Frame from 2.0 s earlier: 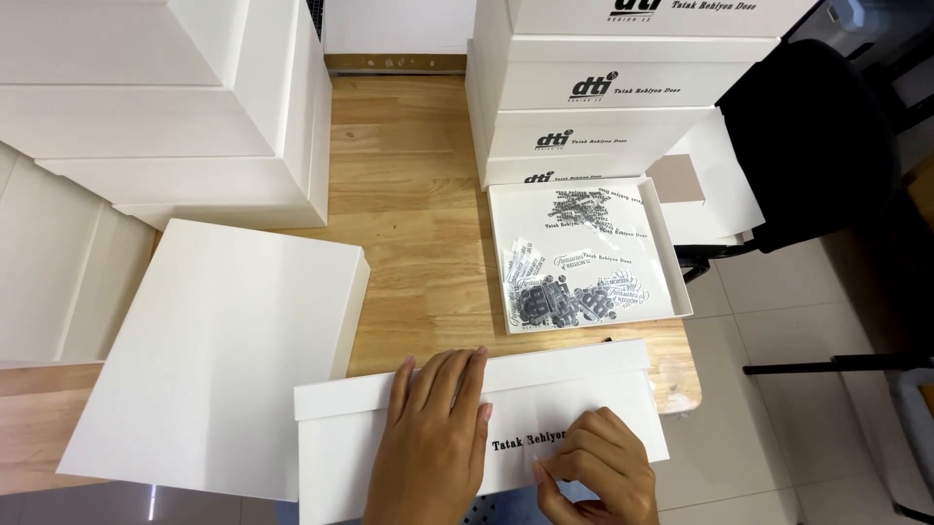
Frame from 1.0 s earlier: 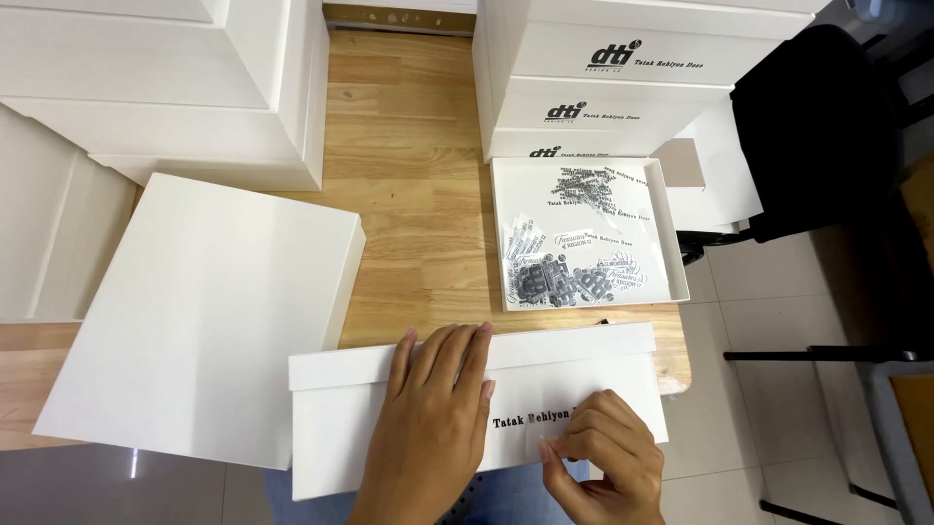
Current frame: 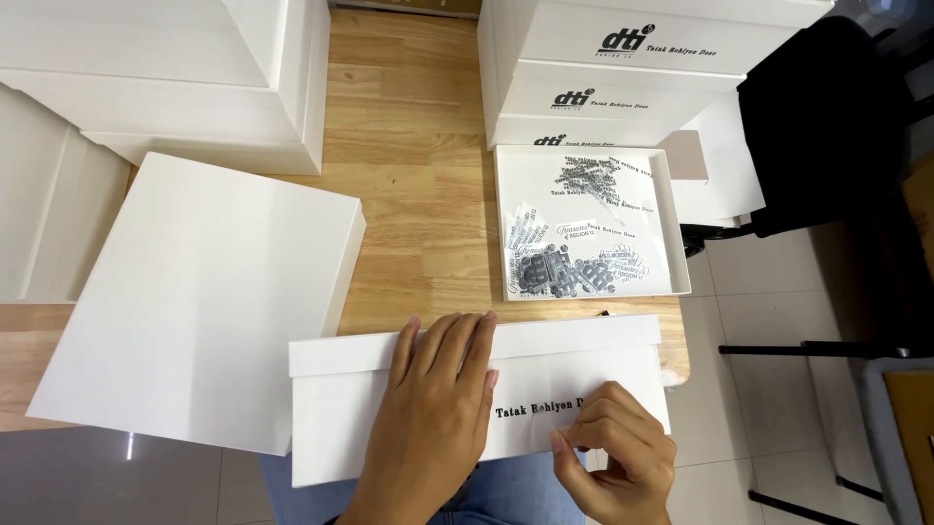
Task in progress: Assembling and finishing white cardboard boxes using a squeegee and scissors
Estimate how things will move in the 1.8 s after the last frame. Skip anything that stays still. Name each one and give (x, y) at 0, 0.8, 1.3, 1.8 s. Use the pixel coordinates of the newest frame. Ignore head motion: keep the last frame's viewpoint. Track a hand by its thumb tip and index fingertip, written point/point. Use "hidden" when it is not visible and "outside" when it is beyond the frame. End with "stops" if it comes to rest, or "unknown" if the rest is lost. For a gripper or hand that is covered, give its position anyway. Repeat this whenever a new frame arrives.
right hand: (549, 426)/(568, 450) (554, 426)/(573, 447) (561, 423)/(577, 443) (571, 409)/(575, 423)

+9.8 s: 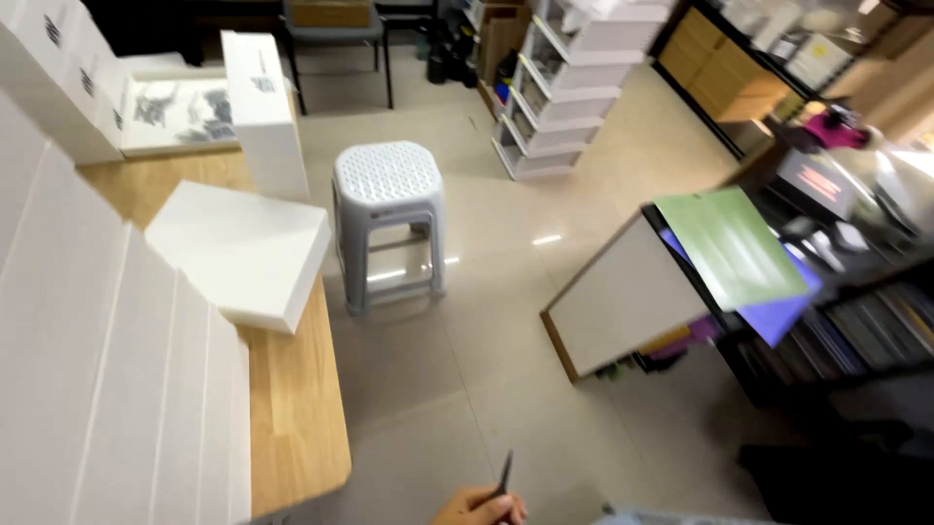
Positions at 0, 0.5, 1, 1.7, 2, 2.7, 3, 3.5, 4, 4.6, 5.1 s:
white lidded box with dti logo: (266, 114) (266, 114) (252, 95) (256, 113) (262, 109) (266, 104) (265, 102) (263, 98) (259, 89) stops
red-handled scissors: hidden hidden hidden (285, 28) (276, 30) (275, 44) (276, 45) (276, 45) (285, 31) (336, 43) (372, 24)
left hand: (510, 495)/(514, 516) (444, 217)/(451, 216) (274, 72)/(265, 65) (249, 38)/(253, 47) (248, 42)/(253, 45) (248, 45)/(251, 48) (248, 46)/(252, 48) (249, 47)/(251, 48) (242, 42)/(249, 47) (251, 43)/(235, 42) (255, 43)/(236, 42)

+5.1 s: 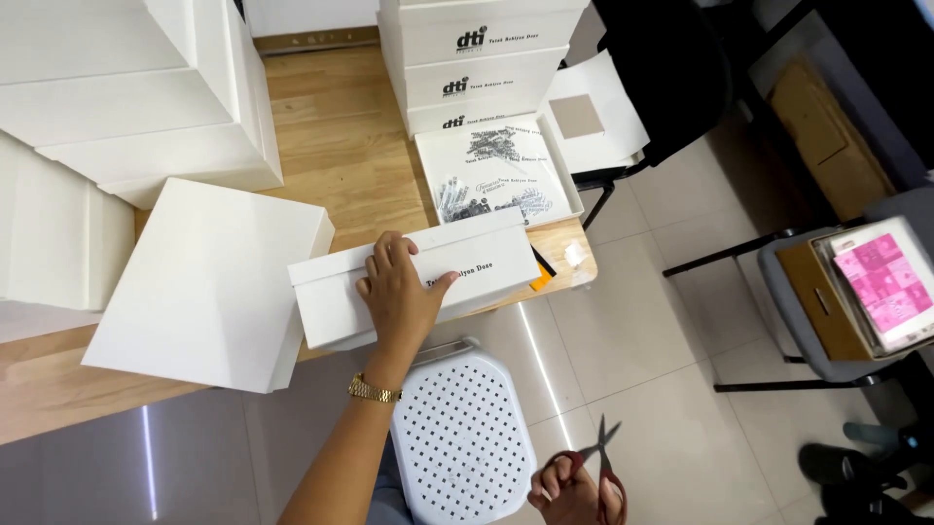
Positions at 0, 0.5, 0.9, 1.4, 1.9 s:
red-handled scissors: (600, 459) outside (614, 482) (495, 490) (424, 434)
clear sticker transfer film: hidden hidden (412, 421) (353, 489) hidden
left hand: (452, 278)/(412, 259) (446, 283)/(417, 272) (320, 490)/(403, 416) outside/(360, 494) (451, 492)/(467, 448)
right hand: (601, 479)/(564, 480) outside (604, 496)/(579, 498) (493, 510)/outside (441, 476)/(433, 451)

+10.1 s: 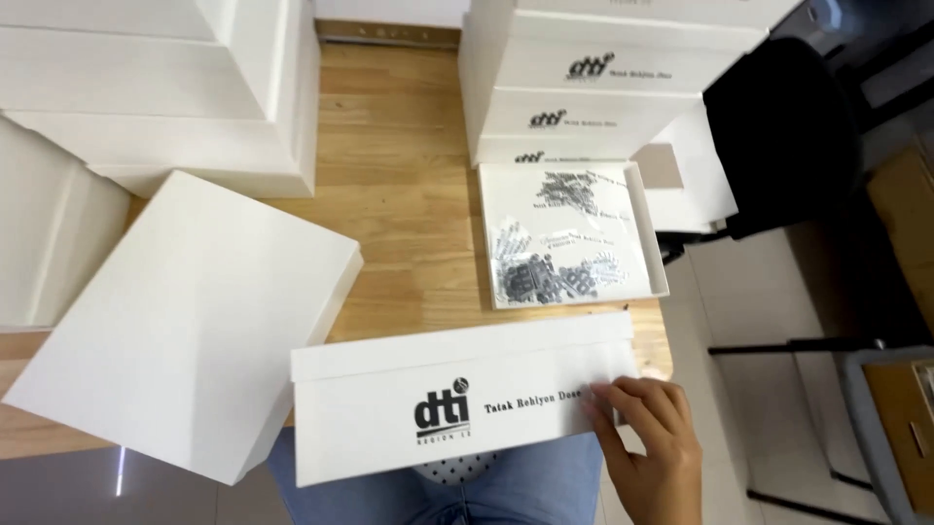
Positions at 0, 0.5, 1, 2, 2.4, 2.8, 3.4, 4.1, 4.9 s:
white lidded box with dti logo: (464, 397) (466, 390) (465, 388) (472, 376) (472, 376) (469, 377) stops
right hand: (591, 407)/(591, 391) (595, 399)/(585, 376) (593, 397)/(583, 376) (582, 391)/(577, 387) (582, 389)/(582, 385) (580, 387)/(584, 387) (580, 392)/(587, 387) (582, 397)/(584, 388) (597, 393)/(602, 387)

